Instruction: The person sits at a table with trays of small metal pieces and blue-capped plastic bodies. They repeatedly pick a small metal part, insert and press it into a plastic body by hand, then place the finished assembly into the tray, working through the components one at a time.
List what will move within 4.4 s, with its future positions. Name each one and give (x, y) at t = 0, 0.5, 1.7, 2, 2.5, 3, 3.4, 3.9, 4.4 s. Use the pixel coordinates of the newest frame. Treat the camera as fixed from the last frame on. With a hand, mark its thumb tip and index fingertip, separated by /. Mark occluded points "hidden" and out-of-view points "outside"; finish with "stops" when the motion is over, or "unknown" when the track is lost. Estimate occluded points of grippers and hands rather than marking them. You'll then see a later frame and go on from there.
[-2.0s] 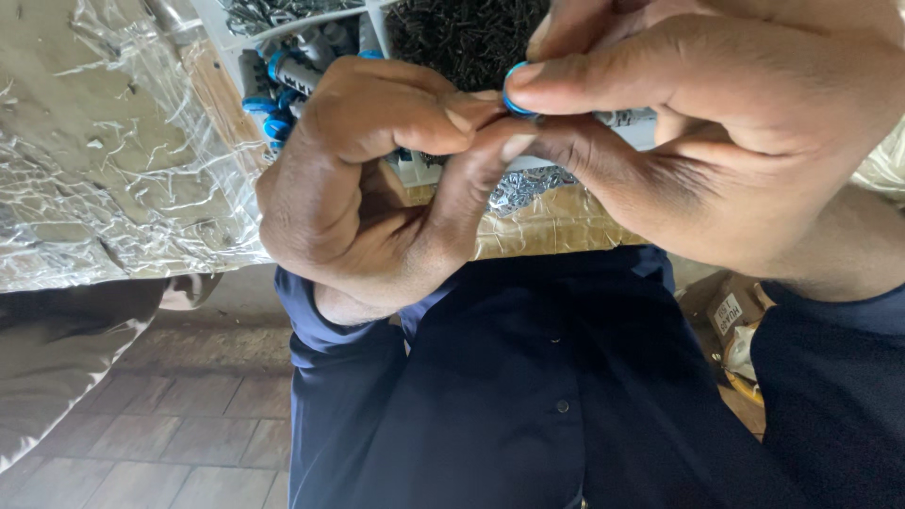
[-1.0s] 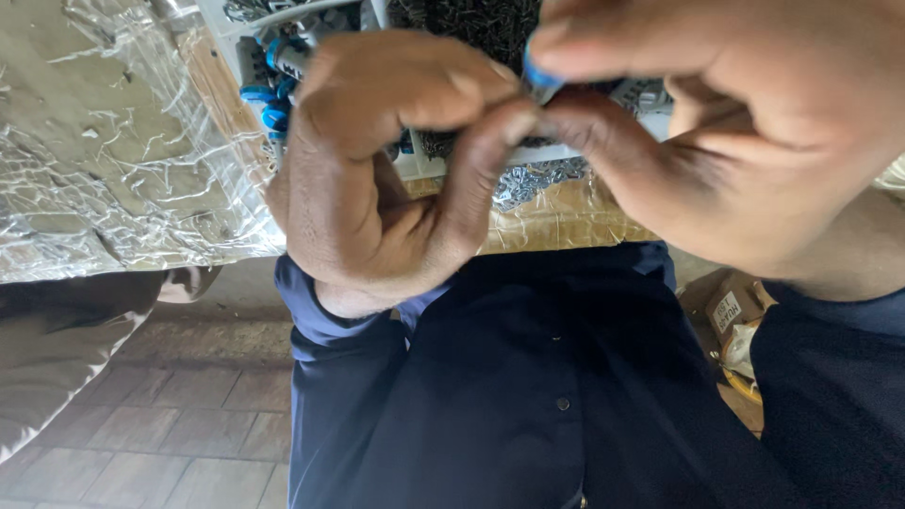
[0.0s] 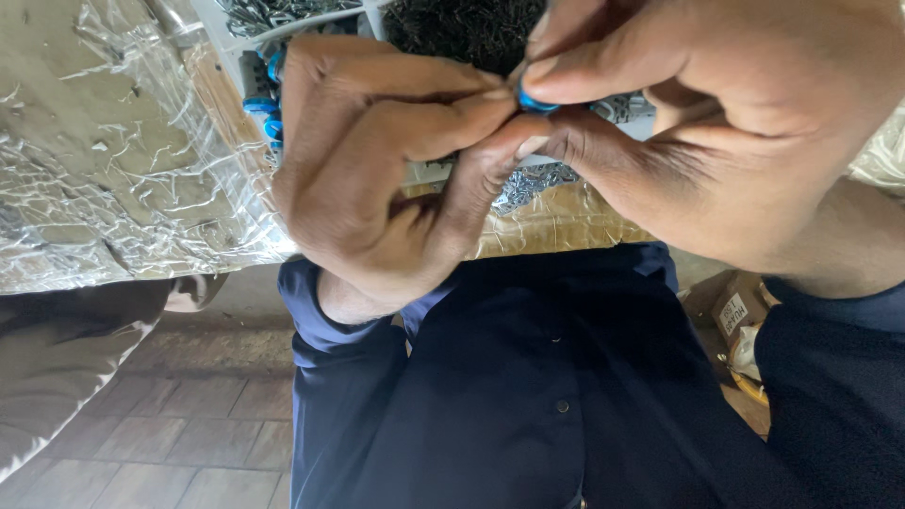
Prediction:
grey lock cylinder with blue cap: (536, 99) (543, 52) (516, 106) (561, 22) (537, 86) (532, 91) (535, 74) (558, 48) (558, 35)
left hand: (555, 136)/(504, 93) (501, 80)/(476, 58) (524, 126)/(473, 91) (526, 65)/(486, 42) (514, 105)/(483, 92) (531, 122)/(489, 89) (497, 132)/(447, 106) (504, 78)/(480, 71) (512, 77)/(491, 64)
right hand: (548, 130)/(558, 70) (559, 97)/(574, 9) (551, 134)/(543, 83) (612, 98)/(628, 59) (543, 122)/(557, 60) (542, 119)/(549, 65) (545, 123)/(548, 42) (556, 101)/(566, 55) (584, 84)/(598, 61)

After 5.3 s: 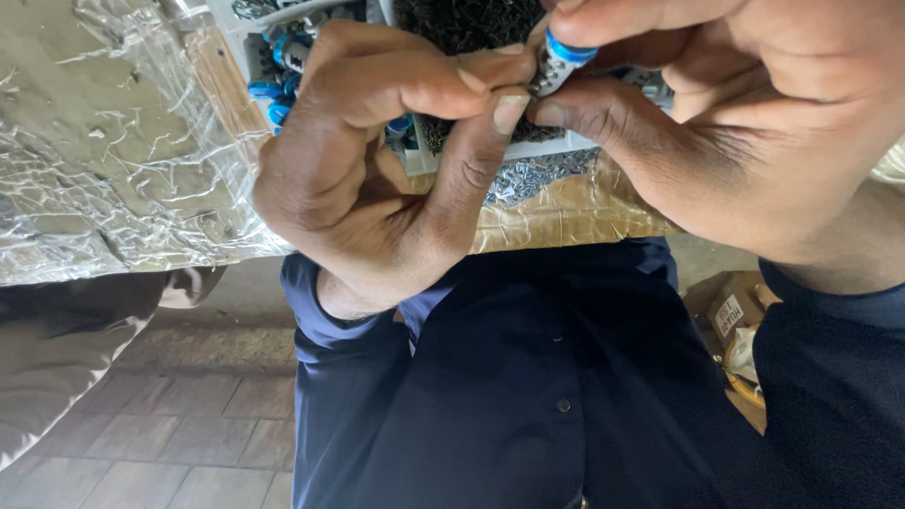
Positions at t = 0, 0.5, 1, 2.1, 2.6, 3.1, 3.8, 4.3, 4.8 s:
grey lock cylinder with blue cap: (559, 65) (548, 84) (575, 21) (557, 21) (829, 248) (671, 274) (830, 150) (799, 274) (612, 313)
left hand: (505, 96)/(460, 81) (505, 102)/(462, 95) (524, 67)/(493, 52) (484, 85)/(478, 52) (827, 158)/(872, 115) (726, 142)/(779, 102) (661, 211)/(692, 192) (562, 242)/(583, 231) (565, 234)/(562, 186)
right hand: (564, 111)/(580, 23) (553, 108)/(565, 53) (586, 86)/(597, 27) (575, 81)/(582, 52) (767, 274)/(839, 226) (657, 289)/(690, 258) (785, 181)/(891, 133) (759, 282)/(843, 240) (610, 339)/(624, 301)

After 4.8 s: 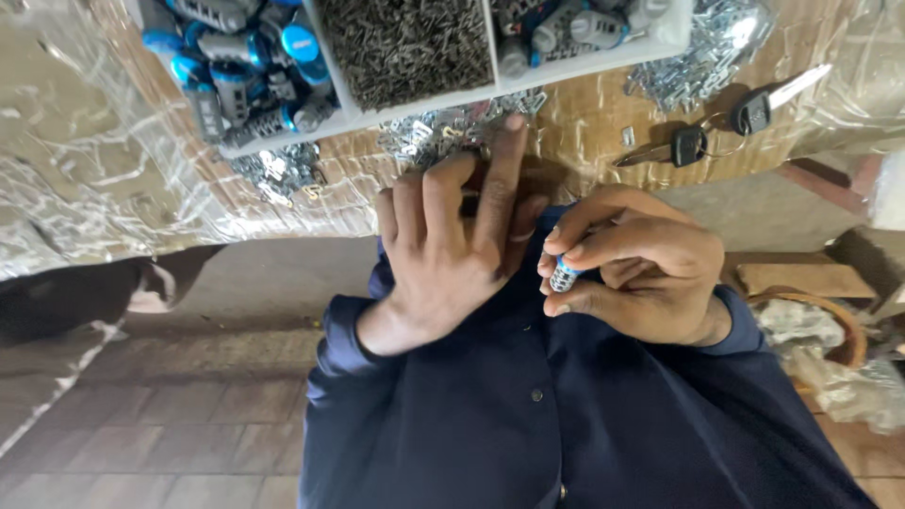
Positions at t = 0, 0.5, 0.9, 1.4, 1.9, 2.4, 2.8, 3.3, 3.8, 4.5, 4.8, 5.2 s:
grey lock cylinder with blue cap: (564, 274) (573, 283) (517, 262) (503, 294) (558, 272) (565, 282) (559, 252) (543, 263) (509, 266) (552, 269) (527, 273) (459, 314)
left hand: (515, 197)/(506, 144) (481, 228)/(488, 207) (458, 258)/(453, 264) (500, 309)/(481, 284) (526, 257)/(509, 218) (519, 213)/(515, 174) (464, 215)/(475, 208) (531, 270)/(525, 271) (493, 287)/(499, 281) (456, 241)/(456, 238) (507, 278)/(503, 280) (442, 310)/(430, 291)
right hand: (565, 302)/(575, 260) (562, 299)/(577, 260) (521, 287)/(523, 242) (514, 314)/(501, 278) (564, 293)/(558, 249) (568, 300)/(568, 256) (558, 279)/(565, 227) (548, 285)/(550, 245) (516, 296)/(512, 258) (554, 291)/(556, 245) (536, 291)/(533, 250) (474, 325)/(457, 288)

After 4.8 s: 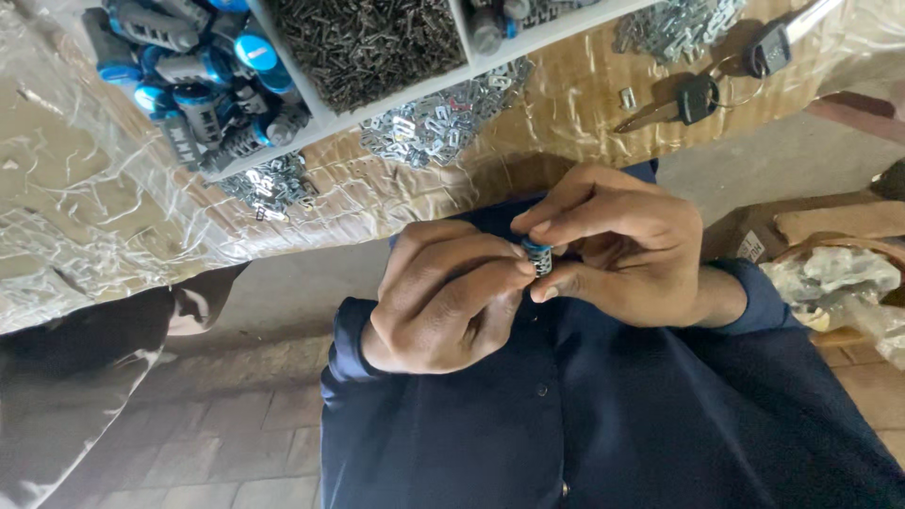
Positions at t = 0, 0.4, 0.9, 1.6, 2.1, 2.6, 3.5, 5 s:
grey lock cylinder with blue cap: (539, 256) (474, 307) (484, 270) (523, 253) (516, 259) (536, 255) (542, 243) (553, 237)
left hand: (518, 264)/(513, 267) (455, 305)/(439, 287) (374, 234)/(360, 231) (528, 284)/(530, 272) (500, 262)/(491, 265) (476, 233)/(471, 207) (448, 254)/(439, 256) (547, 272)/(541, 266)
right hand: (551, 274)/(542, 231) (492, 316)/(468, 280) (495, 295)/(476, 246) (542, 273)/(528, 231) (526, 276)/(518, 234) (543, 280)/(531, 234) (550, 266)/(546, 214) (562, 259)/(557, 216)

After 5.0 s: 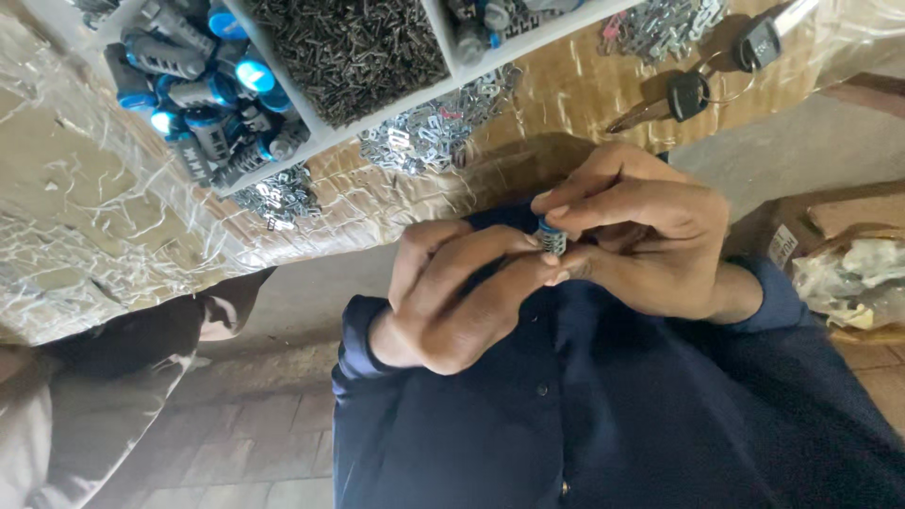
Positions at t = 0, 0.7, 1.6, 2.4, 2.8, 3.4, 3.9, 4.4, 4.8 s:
grey lock cylinder with blue cap: (553, 238) (579, 248) (765, 157) (592, 143) (577, 146) (589, 118) (557, 212) (515, 260) hidden
two black-headed keys on a ring: (724, 75) (724, 75) (712, 103) (576, 185) (557, 204) (646, 160) (565, 219) (488, 275) hidden
left hand: (547, 273)/(540, 266) (565, 257)/(564, 262) (648, 163)/(646, 148) (537, 206)/(553, 175) (560, 183)/(565, 170) (573, 176)/(595, 158) (442, 278)/(448, 270) (537, 277)/(495, 239) (45, 367)/outside
right hand: (563, 260)/(555, 217) (588, 275)/(593, 225) (740, 172)/(787, 141) (592, 154)/(605, 128) (594, 157)/(597, 133) (625, 138)/(623, 115) (536, 211)/(557, 181) (513, 249)/(528, 226) (505, 112)/(521, 46)

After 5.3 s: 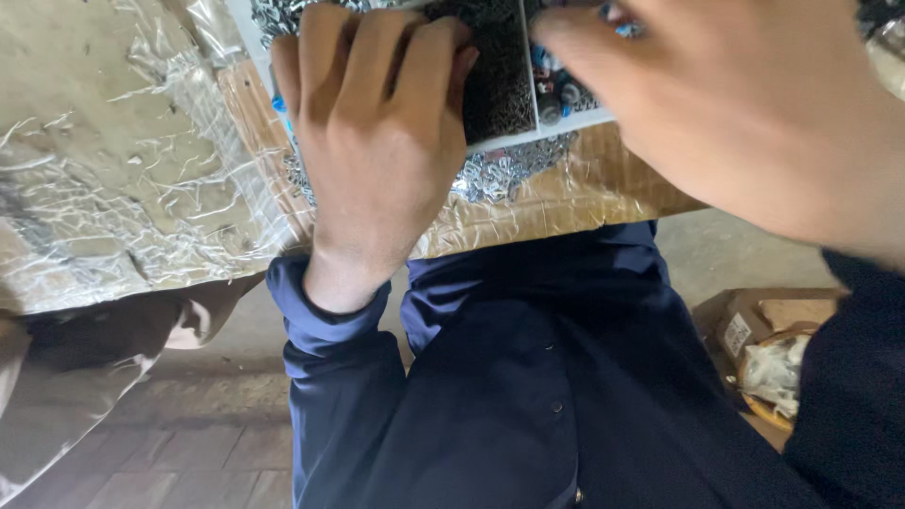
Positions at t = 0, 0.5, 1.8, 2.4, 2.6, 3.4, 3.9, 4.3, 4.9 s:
grey lock cylinder with blue cap: hidden (515, 9) (524, 84) (519, 88) (521, 88) (530, 40) (525, 52) (516, 84) (543, 41)
left hand: (453, 62)/(446, 39) (454, 74)/(450, 44) (487, 101)/(460, 87) (500, 112)/(466, 123) (488, 104)/(454, 117) (462, 87)/(467, 55) (482, 82)/(448, 59) (486, 111)/(439, 73) (485, 72)/(471, 54)
right hand: (623, 42)/(584, 17) (522, 80)/(511, 17) (539, 108)/(546, 38) (534, 105)/(534, 65) (536, 112)/(540, 70) (544, 83)/(554, 5) (539, 93)/(543, 14) (554, 97)/(545, 55) (544, 89)/(550, 26)

